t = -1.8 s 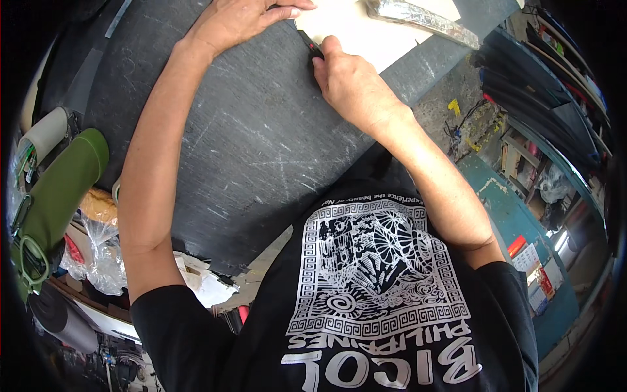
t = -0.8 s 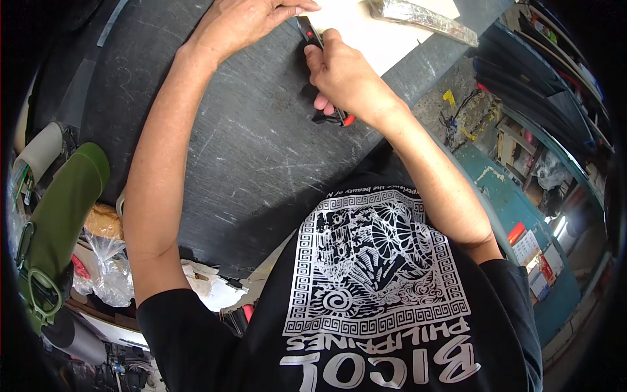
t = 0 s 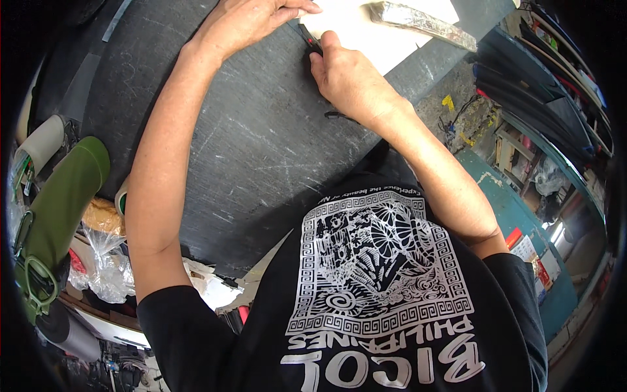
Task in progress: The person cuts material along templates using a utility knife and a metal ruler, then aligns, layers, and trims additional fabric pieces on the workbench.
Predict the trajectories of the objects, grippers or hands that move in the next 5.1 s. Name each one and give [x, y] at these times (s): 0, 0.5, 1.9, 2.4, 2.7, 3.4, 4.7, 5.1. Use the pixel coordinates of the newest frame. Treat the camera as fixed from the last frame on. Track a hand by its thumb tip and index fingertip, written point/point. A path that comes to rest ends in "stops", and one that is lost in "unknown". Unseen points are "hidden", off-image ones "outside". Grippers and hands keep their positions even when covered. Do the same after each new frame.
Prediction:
utility knife: [312, 43] [351, 57] [398, 9] [393, 14] [392, 15] [403, 25] [521, 71] [521, 71]
left hand: [302, 18]/[309, 12] [312, 31]/[317, 22] [370, 55]/[367, 17] [370, 58]/[364, 18] [371, 57]/[364, 17] [370, 56]/[368, 18] outside outside
right hand: [313, 58]/[328, 53] [342, 64]/[351, 69] [408, 11]/[410, 2] [401, 14]/outside [402, 18]/[401, 6] [409, 28]/[413, 16] [514, 97]/[520, 89] [509, 94]/[508, 86]

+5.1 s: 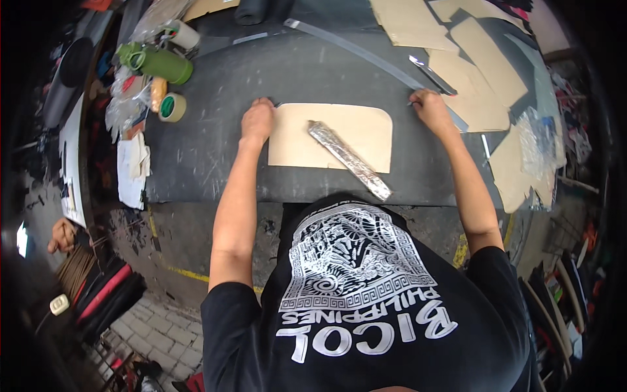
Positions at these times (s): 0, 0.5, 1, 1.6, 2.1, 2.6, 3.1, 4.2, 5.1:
foil-wrapped metal weight bar: [349, 159] [349, 159] [349, 159] [349, 159] [349, 159] [336, 146] [423, 140] [453, 153] [453, 153]
cardboard template with two rounded corners: [331, 135] [331, 135] [331, 135] [331, 135] [331, 135] [331, 135] [331, 135] [369, 131] [450, 137]
dark fabric piece with rounded corners: hidden hidden hidden hidden hidden hidden hidden [298, 138] [344, 136]
left hand: [272, 108]/[269, 104] [271, 116]/[275, 116] [270, 179]/[282, 172] [105, 191]/[107, 188] [105, 177]/[108, 173] [291, 135]/[298, 118] [339, 148]/[333, 113] [277, 116]/[263, 98] [294, 119]/[292, 106]
right hand: [419, 103]/[414, 98] [405, 103]/[405, 96] [279, 186]/[276, 177] [208, 198]/[209, 192] [218, 192]/[225, 188] [350, 178]/[359, 165] [432, 171]/[441, 157] [419, 158]/[424, 158] [472, 181]/[475, 177]

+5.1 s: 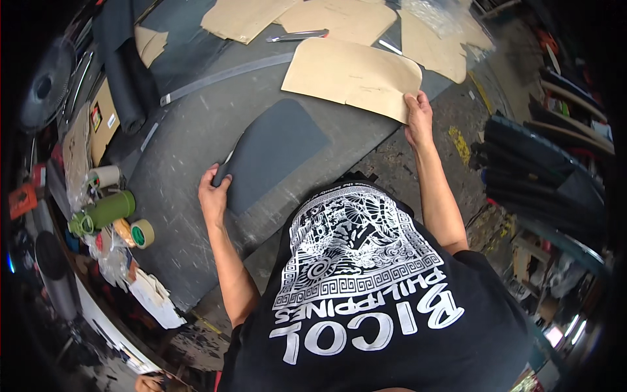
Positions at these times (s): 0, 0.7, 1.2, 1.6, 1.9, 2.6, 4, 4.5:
cardboard template with two rounded corners: [353, 76] [377, 107] [330, 103] [323, 101] [372, 76] hidden hidden hidden
dark fabric piece with rounded corners: [274, 152] [298, 114] [321, 110] [324, 104] [391, 69] [504, 59] hidden hidden
clear plastic sheet: [436, 15] [436, 15] [436, 15] [436, 15] [436, 15] [446, 1] [444, 14] [444, 4]
left hand: [226, 174]/[216, 166] [243, 101]/[238, 75] [279, 101]/[279, 88] [266, 90]/[252, 75] [356, 33]/[346, 31] [478, 18]/[472, 10] [448, 22]/[443, 18] [389, 60]/[382, 48]
right hand: [407, 94]/[407, 89] [374, 111]/[371, 103] [371, 108]/[368, 101] [381, 103]/[377, 91] [438, 81]/[432, 70] [531, 82]/[529, 78] outside outside

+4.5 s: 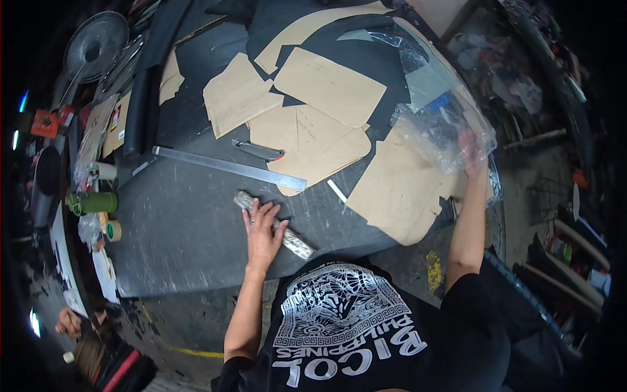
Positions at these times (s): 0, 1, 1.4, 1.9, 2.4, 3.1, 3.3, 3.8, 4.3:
clear plastic sheet: [443, 132] [407, 119] stops
light grey-green fabric piece: [416, 73] [361, 36] [359, 31] outside [186, 108] [193, 236] [197, 254] [205, 255] [200, 262]
left hand: [281, 221]/[278, 207] [274, 183]/[272, 184] [277, 181]/[275, 182] [274, 191]/[271, 191] [161, 247]/[211, 213] [141, 258]/[135, 244] [145, 271]/[144, 261] [165, 270]/[159, 257] [157, 265]/[149, 254]
right hand: [477, 135]/[471, 130] [361, 27]/[372, 26] [351, 24]/[362, 26] outside [120, 145]/[127, 114] [200, 265]/[208, 259] [205, 278]/[211, 272] [216, 270]/[221, 263] [203, 258]/[207, 248]

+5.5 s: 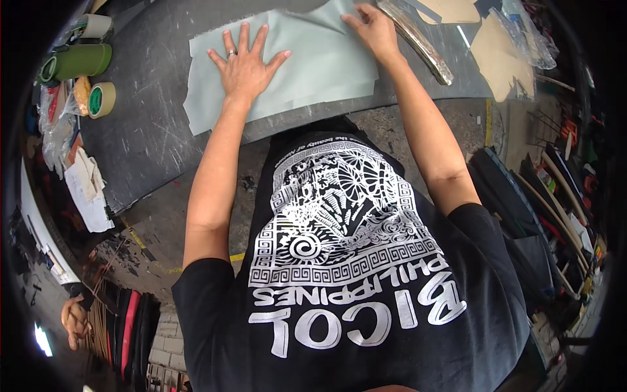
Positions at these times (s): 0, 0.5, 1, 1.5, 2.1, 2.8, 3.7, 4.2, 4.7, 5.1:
light grey-green fabric piece: [284, 64] [273, 70] [306, 72] [276, 18] stops
dark fabric piece with notched edge: [484, 2] [484, 2] [484, 2] [484, 2] [484, 2] [484, 2] hidden hidden [292, 73] [283, 79]
rectangular cardboard template: outside outside outside outside outside outside outside [509, 2] hidden hidden
left hand: [286, 54]/[261, 26] [264, 71]/[246, 39] [310, 76]/[292, 41] unknown
right hand: [341, 23]/[348, 9] [333, 35]/[345, 14] [381, 30]/[392, 22] [369, 47]/[390, 32] [426, 3]/[427, 3] [501, 22]/[506, 28] unknown

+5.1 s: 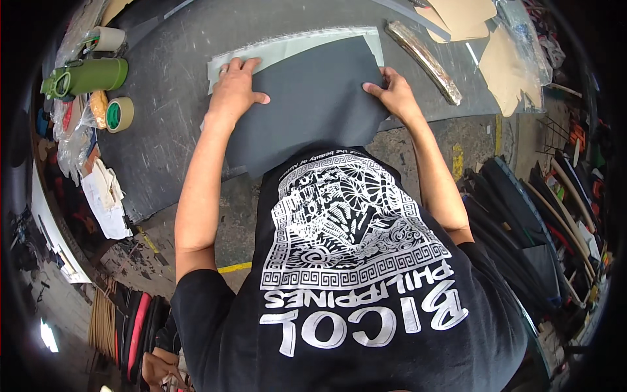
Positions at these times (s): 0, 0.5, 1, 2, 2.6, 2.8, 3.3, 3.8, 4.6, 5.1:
dark fabric piece with notched edge: [304, 103] [299, 106] [290, 101] [291, 102] [293, 99] [294, 100] [298, 97] stops
left hand: [266, 90]/[255, 59] [245, 113]/[224, 96] [221, 91]/[212, 91] [218, 93]/[215, 94] [220, 85]/[205, 84] [223, 92]/[210, 92] [227, 89]/[217, 88] [224, 90]/[214, 88] [222, 94]/[210, 93] [227, 89]/[211, 89]
right hand: [368, 70]/[375, 78] [366, 75]/[379, 89] [365, 81]/[375, 91] [364, 83]/[372, 88] [364, 84]/[372, 88] [365, 85]/[372, 88] [369, 84]/[378, 80] [367, 86]/[378, 81] [367, 88]/[378, 83] [372, 84]/[383, 80]

